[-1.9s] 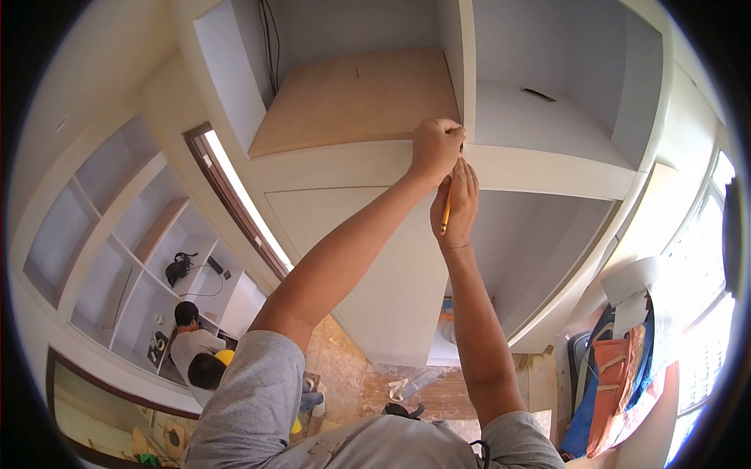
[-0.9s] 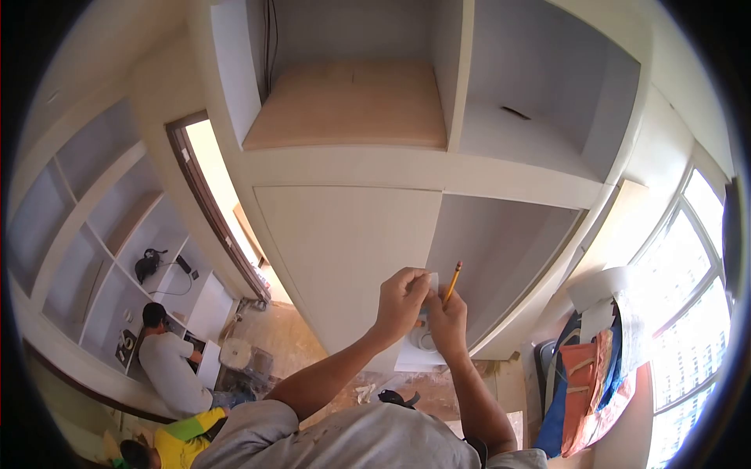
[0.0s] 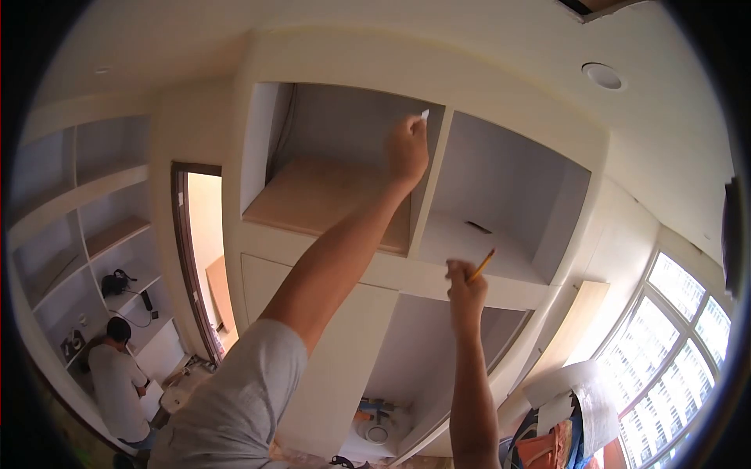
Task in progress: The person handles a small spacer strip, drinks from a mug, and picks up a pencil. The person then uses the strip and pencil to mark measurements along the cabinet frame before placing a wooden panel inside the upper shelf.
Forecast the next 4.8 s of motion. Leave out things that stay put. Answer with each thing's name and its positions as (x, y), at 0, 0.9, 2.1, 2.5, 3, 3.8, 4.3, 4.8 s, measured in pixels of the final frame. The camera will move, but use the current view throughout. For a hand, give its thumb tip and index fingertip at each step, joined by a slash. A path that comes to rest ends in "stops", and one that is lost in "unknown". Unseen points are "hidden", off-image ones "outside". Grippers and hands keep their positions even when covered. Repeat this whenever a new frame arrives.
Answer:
yellow pencil: (481, 265) (522, 348) (478, 77) (460, 70) (449, 85) (455, 97) (457, 105) (457, 93)
small white spacer strip: (425, 115) (445, 111) (443, 107) (442, 107) (440, 107) (439, 109) hidden hidden
left hand: (424, 118)/(422, 119) (443, 108)/(443, 109) (443, 109)/(442, 116) (443, 109)/(441, 117) (441, 109)/(440, 119) (439, 109)/(439, 121) (439, 108)/(443, 115) (444, 109)/(443, 114)
right hand: (454, 262)/(449, 264) (498, 345)/(492, 347) (458, 81)/(466, 84) (442, 74)/(449, 78) (439, 91)/(441, 90) (442, 99)/(442, 97) (447, 109)/(444, 109) (447, 101)/(444, 98)

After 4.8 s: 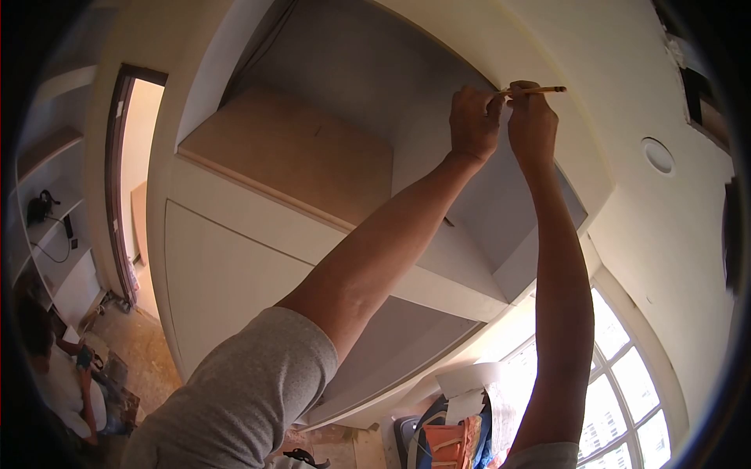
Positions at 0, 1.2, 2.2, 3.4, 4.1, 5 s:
yellow pencil: (534, 90) (527, 102) (559, 107) (372, 381) (475, 250) (418, 224)
small white spacer strip: hidden hidden (502, 94) hidden (443, 274) hidden
left hand: (504, 97)/(497, 100) (502, 95)/(500, 103) (503, 97)/(496, 100) (346, 400)/(344, 402) (239, 413)/(240, 412) (250, 210)/(245, 197)
right hand: (518, 92)/(513, 86) (515, 97)/(510, 94) (538, 94)/(537, 92) (355, 396)/(350, 389) (451, 258)/(446, 262) (420, 229)/(423, 234)

